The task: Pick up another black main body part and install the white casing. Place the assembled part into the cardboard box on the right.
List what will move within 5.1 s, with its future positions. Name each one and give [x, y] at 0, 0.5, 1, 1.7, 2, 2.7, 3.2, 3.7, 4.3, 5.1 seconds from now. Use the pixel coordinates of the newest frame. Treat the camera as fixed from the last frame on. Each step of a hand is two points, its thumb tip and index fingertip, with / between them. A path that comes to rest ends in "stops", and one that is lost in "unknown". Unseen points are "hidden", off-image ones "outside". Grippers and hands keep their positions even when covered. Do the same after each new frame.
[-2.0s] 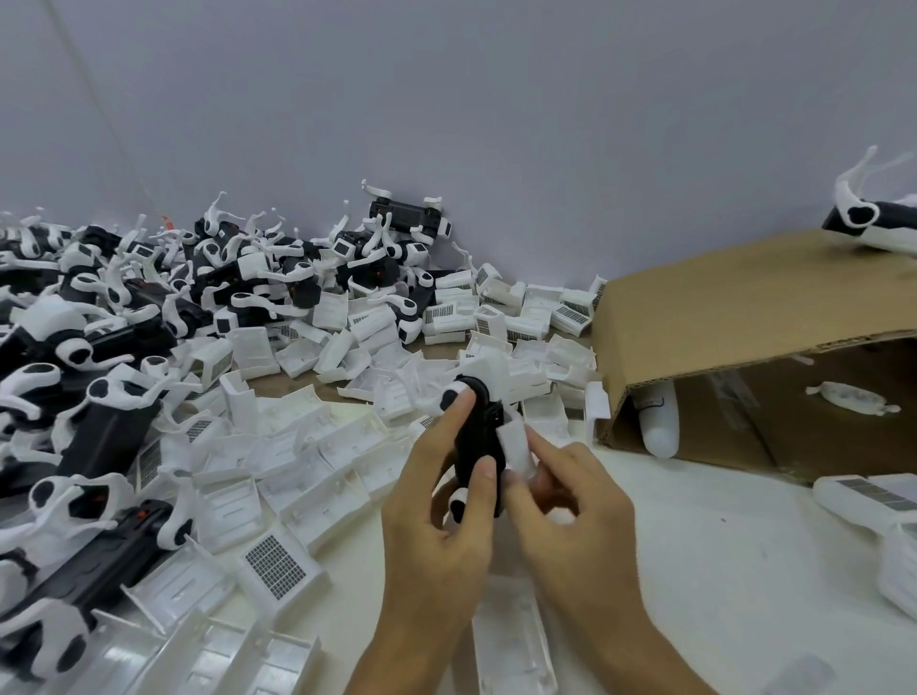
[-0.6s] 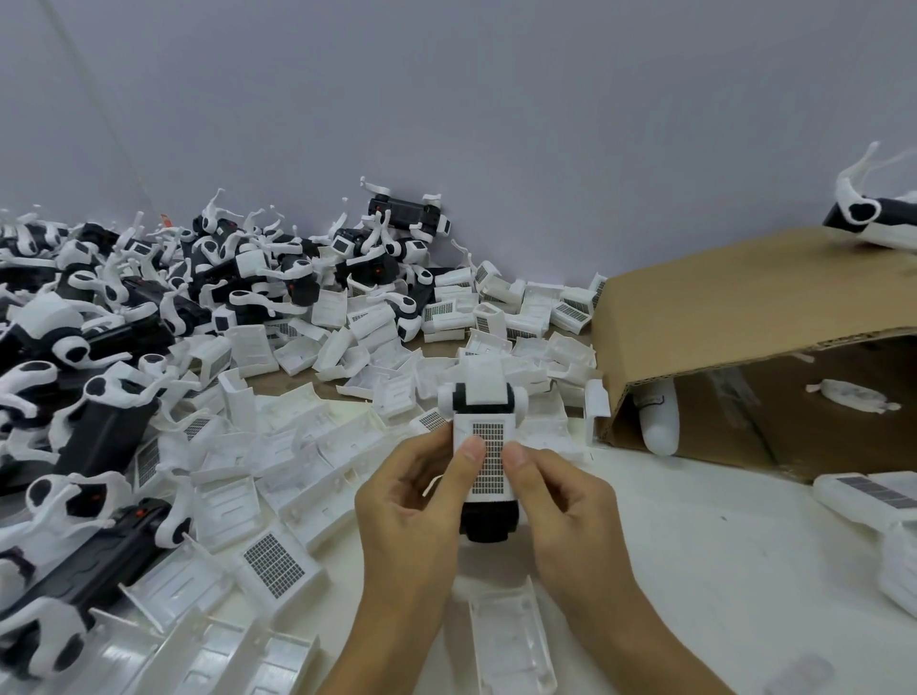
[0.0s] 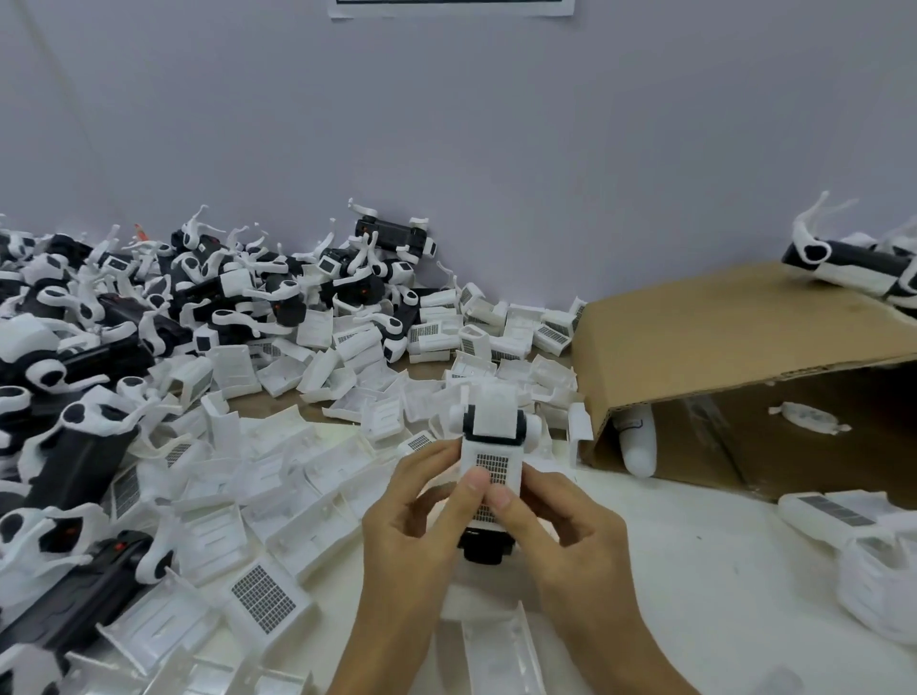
black robot dog body with white legs: [490, 480] [784, 436] outside hidden hidden hidden hidden hidden hidden hidden
white casing with grid pattern: [490, 484] [779, 417] hidden hidden hidden hidden hidden hidden hidden hidden
black robot dog body with white legs: hidden hidden hidden hidden hidden [560, 420] [484, 471] [487, 455] [535, 485] [461, 461]
left hand: [493, 466]/[475, 444] [484, 488]/[488, 538] [490, 508]/[499, 531] [407, 421]/[403, 407] [293, 299]/[283, 242] [545, 521]/[558, 450] [513, 479]/[503, 460] [524, 493]/[508, 454] [540, 523]/[517, 444] [460, 457]/[463, 449]
right hand: [487, 483]/[489, 449] [774, 440]/[785, 469] outside [558, 474]/[564, 523] [556, 475]/[564, 525] [581, 456]/[554, 470] [485, 555]/[508, 462] [493, 528]/[521, 433] [510, 518]/[527, 456] [489, 534]/[517, 443]

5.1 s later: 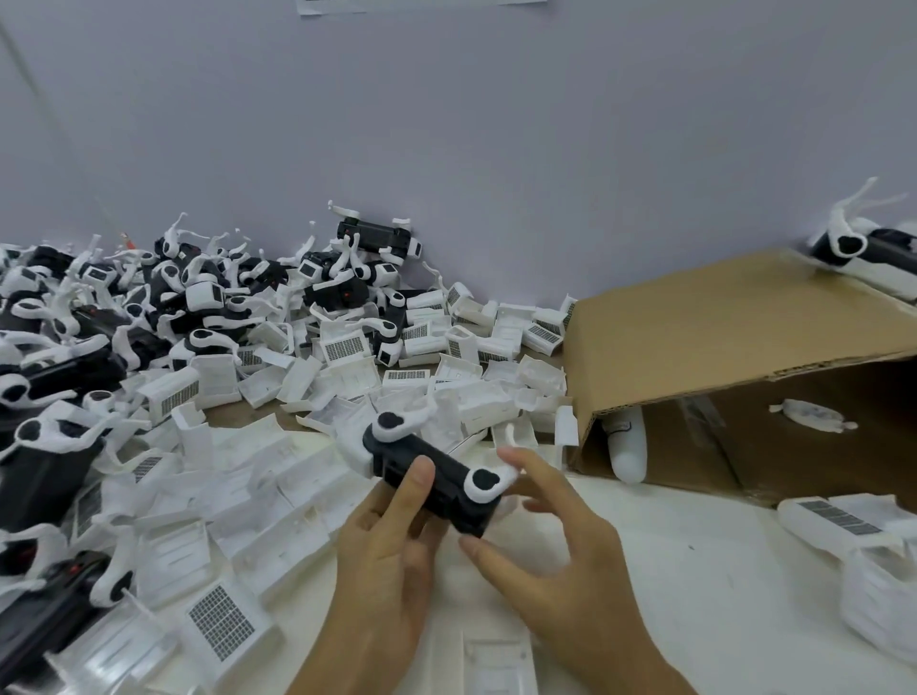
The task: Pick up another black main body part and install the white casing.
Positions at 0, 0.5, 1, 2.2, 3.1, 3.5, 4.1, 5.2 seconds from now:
black robot dog body with white legs: [430, 473] [430, 470] [448, 472] [443, 471] [410, 463] [451, 476] [454, 470] [484, 498]
white casing with grid pattern: [533, 542] [533, 542] [533, 542] [533, 542] [536, 457] [487, 460] [498, 473] [483, 500]
left hand: [427, 469]/[439, 458] [409, 466]/[455, 451] [423, 466]/[476, 460] [416, 463]/[470, 456] [411, 467]/[375, 434] [456, 476]/[435, 457] [457, 481]/[448, 437] [483, 484]/[483, 449]
right hand: [457, 552]/[488, 454] [432, 590]/[486, 465] [445, 559]/[463, 508] [435, 557]/[457, 504] [512, 493]/[524, 486] [501, 494]/[505, 454] [490, 510]/[509, 439] [507, 494]/[482, 484]

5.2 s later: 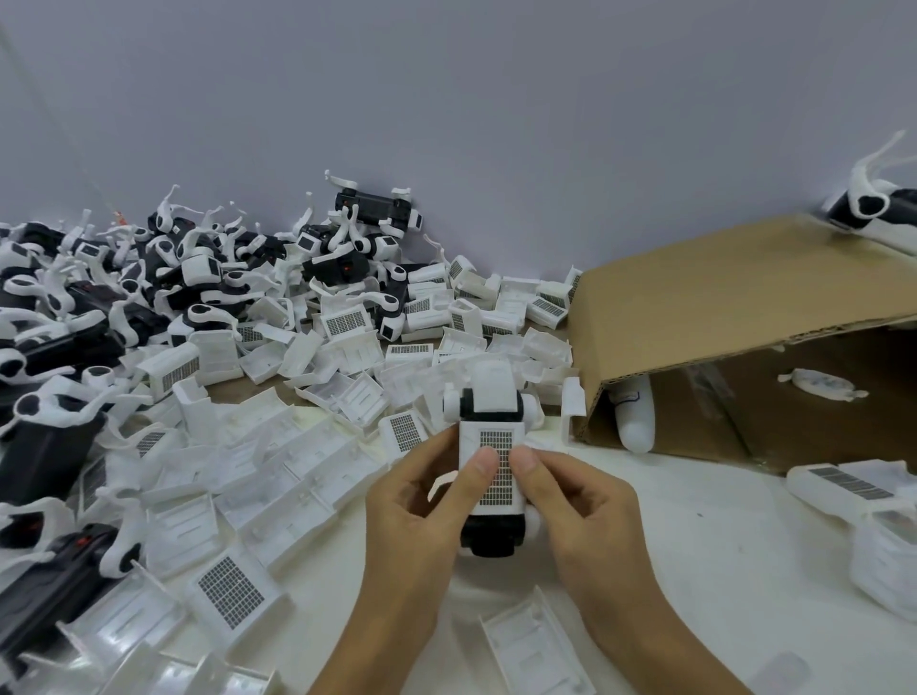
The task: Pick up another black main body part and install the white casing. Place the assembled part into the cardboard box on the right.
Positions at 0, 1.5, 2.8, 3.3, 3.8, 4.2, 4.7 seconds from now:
black robot dog body with white legs: [374, 208] [374, 208] [456, 325] [525, 469] [547, 446] [487, 455] [502, 452]
left hand: [492, 452]/[491, 418] [455, 444]/[467, 466] [358, 411]/[458, 426] [479, 454]/[419, 378] [409, 407]/[452, 417] [495, 450]/[460, 429] [531, 475]/[511, 433]
right hand: [516, 461]/[490, 452] [522, 422]/[524, 442] [500, 361]/[476, 345] [578, 492]/[520, 485] [504, 522]/[556, 427] [463, 559]/[500, 451] [476, 542]/[506, 444]

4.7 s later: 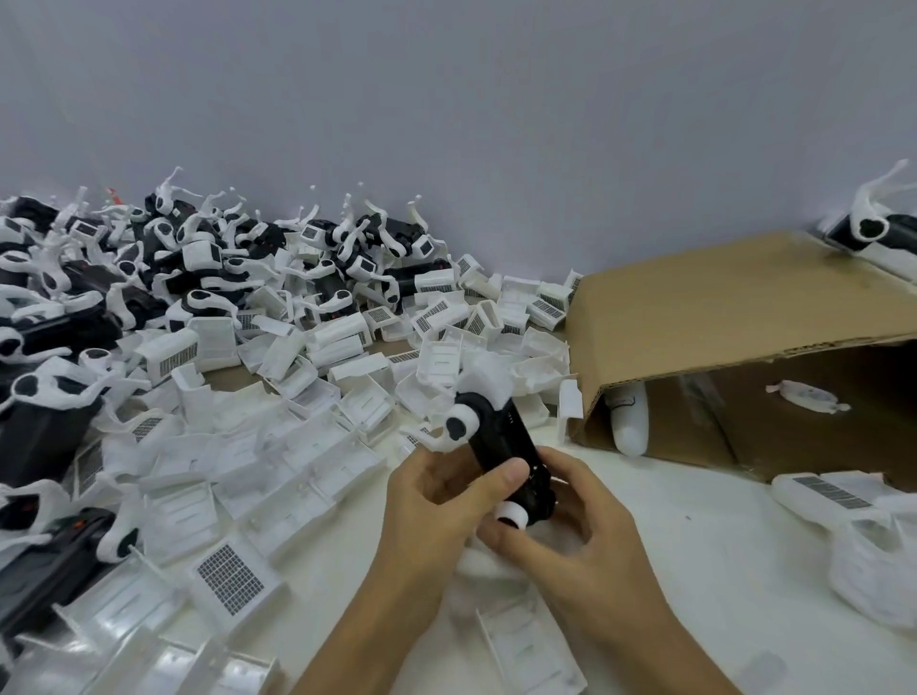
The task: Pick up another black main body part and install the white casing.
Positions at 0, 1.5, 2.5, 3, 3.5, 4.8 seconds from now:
black robot dog body with white legs: [502, 451] [461, 444] [490, 452] [486, 454] [488, 454] [501, 433]
left hand: [532, 475]/[513, 433] [473, 441]/[465, 449] [456, 433]/[521, 445] [452, 431]/[517, 448] [461, 433]/[525, 453] [490, 435]/[505, 405]
right hand: [476, 538]/[508, 444] [593, 456]/[533, 439] [486, 535]/[506, 498] [485, 533]/[494, 506] [489, 536]/[495, 507] [577, 454]/[542, 447]

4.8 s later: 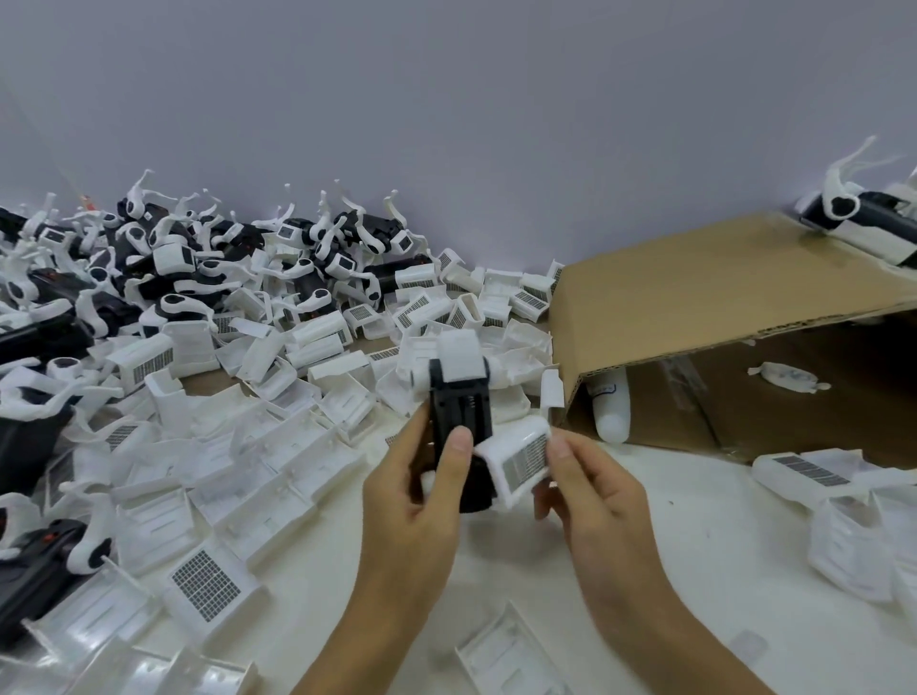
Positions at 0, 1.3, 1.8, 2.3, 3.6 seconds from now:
black robot dog body with white legs: [461, 424] [482, 430] [488, 428] [491, 437] [538, 475]
white casing with grid pattern: [517, 459] [525, 461] [521, 447] [514, 452] [537, 481]
left hand: [464, 428]/[478, 397] [475, 446]/[469, 391] [482, 449]/[489, 390] [510, 451]/[498, 403] [518, 462]/[534, 439]
right hand: [554, 443]/[520, 438] [529, 492]/[525, 414] [498, 486]/[539, 403] [493, 481]/[537, 395] [558, 441]/[525, 469]

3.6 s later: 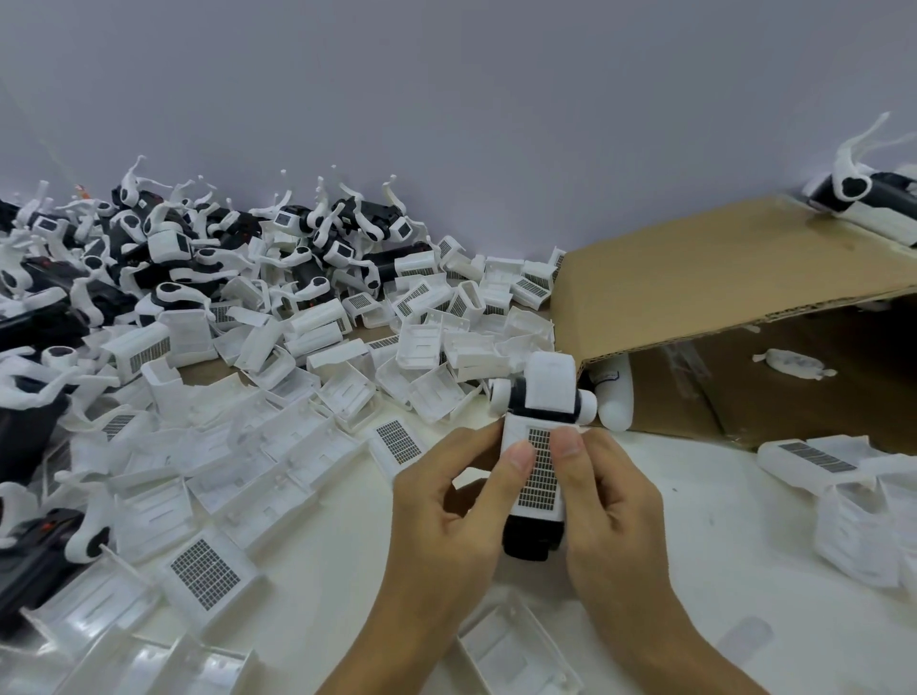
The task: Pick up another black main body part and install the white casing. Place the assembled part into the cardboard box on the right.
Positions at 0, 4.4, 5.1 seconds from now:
black robot dog body with white legs: hidden [503, 418] [526, 439]
left hand: [520, 448]/[536, 425] [340, 383]/[486, 391] [554, 502]/[530, 415]
right hand: [560, 427]/[526, 455] [483, 521]/[523, 423] [553, 439]/[544, 401]

